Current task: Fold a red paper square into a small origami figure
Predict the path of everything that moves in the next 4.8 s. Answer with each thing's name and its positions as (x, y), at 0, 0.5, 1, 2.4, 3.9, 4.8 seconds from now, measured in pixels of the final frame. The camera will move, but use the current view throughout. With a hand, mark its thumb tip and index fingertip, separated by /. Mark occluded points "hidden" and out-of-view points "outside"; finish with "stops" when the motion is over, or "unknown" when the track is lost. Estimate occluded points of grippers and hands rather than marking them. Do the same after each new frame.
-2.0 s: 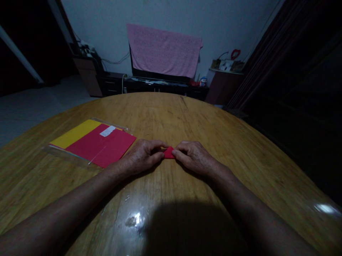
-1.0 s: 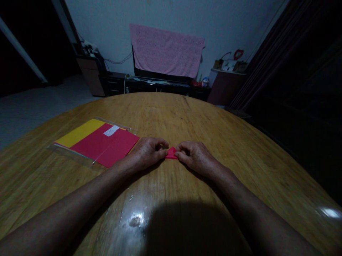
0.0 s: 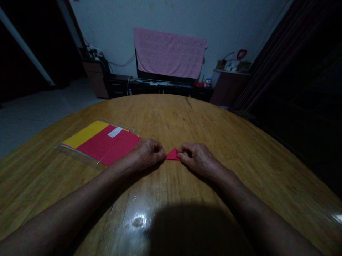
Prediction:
left hand: (165, 154)/(161, 159) (165, 156)/(161, 159) (165, 155)/(161, 159) (172, 160)/(175, 161) stops
right hand: (181, 154)/(180, 157) (181, 154)/(180, 157) (181, 154)/(181, 158) (180, 154)/(179, 155) (188, 156)/(191, 163) (187, 153)/(185, 155)

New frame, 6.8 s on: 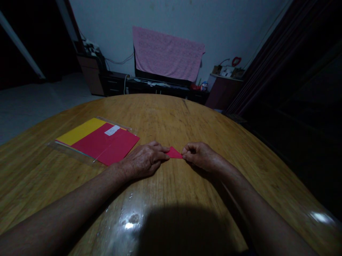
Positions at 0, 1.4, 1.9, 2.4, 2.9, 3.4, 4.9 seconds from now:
left hand: (161, 159)/(169, 160) (157, 157)/(168, 159) (159, 156)/(166, 160) (154, 156)/(163, 160) (163, 160)/(171, 160) stops
right hand: (185, 157)/(184, 157) (173, 154)/(175, 159) (173, 154)/(174, 158) (174, 154)/(173, 158) (174, 155)/(173, 157) (179, 155)/(177, 159) (177, 155)/(177, 154)

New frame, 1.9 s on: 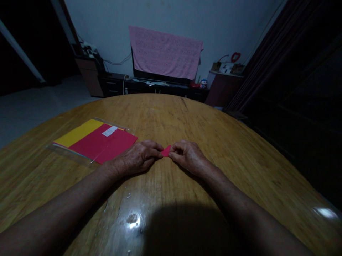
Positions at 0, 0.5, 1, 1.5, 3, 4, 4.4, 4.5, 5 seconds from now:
right hand: (171, 153)/(172, 157) (173, 153)/(171, 157) (172, 153)/(171, 156) (178, 154)/(176, 158) (175, 154)/(175, 152) (174, 156)/(174, 152) (175, 156)/(173, 151) (175, 156)/(172, 151) (174, 155)/(170, 148)

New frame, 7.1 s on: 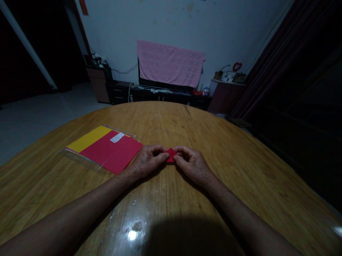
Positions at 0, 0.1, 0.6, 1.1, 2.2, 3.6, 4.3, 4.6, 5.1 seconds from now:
small folded red paper: (171, 155) (170, 155) (170, 156) (174, 154) (174, 150) (174, 153) (174, 153) (172, 150) (170, 146)
left hand: (169, 154)/(168, 157) (169, 154)/(168, 157) (170, 153)/(167, 159) (170, 157)/(171, 153) (170, 155)/(169, 144) (168, 153)/(165, 160) (168, 153)/(165, 158) (167, 151)/(162, 156) (171, 152)/(172, 147)
right hand: (173, 156)/(170, 153) (173, 156)/(171, 152) (172, 156)/(172, 152) (176, 151)/(178, 150) (177, 151)/(179, 147) (177, 150)/(176, 148) (178, 149)/(176, 147) (177, 152)/(176, 144) (175, 150)/(175, 146)

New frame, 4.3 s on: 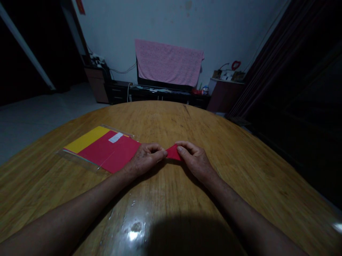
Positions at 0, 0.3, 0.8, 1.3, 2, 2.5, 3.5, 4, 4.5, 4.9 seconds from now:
small folded red paper: (173, 152) (171, 150) (169, 145) (169, 147) (168, 151) (165, 148) (169, 151) (171, 155) (170, 155) (165, 153)
left hand: (167, 153)/(163, 158) (165, 150)/(161, 155) (170, 151)/(171, 146) (170, 152)/(171, 148) (169, 149)/(173, 153) (167, 150)/(166, 153) (167, 152)/(171, 153) (166, 156)/(171, 152) (166, 155)/(167, 152) (162, 153)/(166, 150)
right hand: (176, 148)/(174, 146) (176, 151)/(175, 143) (174, 149)/(174, 145) (173, 151)/(173, 146) (170, 154)/(172, 149) (167, 154)/(170, 148) (172, 156)/(166, 147) (175, 159)/(168, 155) (171, 158)/(170, 150) (168, 162)/(168, 147)

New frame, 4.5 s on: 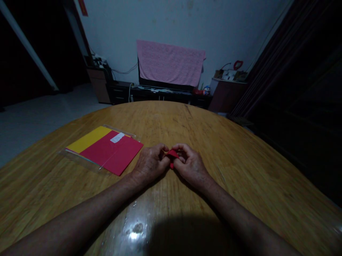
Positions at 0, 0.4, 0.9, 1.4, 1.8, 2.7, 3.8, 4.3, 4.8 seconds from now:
small folded red paper: (172, 156) (167, 154) (169, 159) (169, 167) (169, 169) (165, 169) (168, 169) stops
left hand: (167, 156)/(169, 153) (164, 153)/(168, 151) (167, 157)/(169, 156) (166, 164)/(167, 162) (166, 166)/(169, 164) (156, 169)/(165, 170) (160, 171)/(167, 172) (162, 169)/(167, 170) (163, 169)/(168, 168)
right hand: (172, 159)/(172, 151) (170, 163)/(170, 148) (173, 162)/(169, 154) (175, 168)/(170, 164) (176, 170)/(168, 165) (170, 171)/(165, 165) (171, 171)/(168, 161) (173, 167)/(171, 163) (173, 166)/(169, 162)

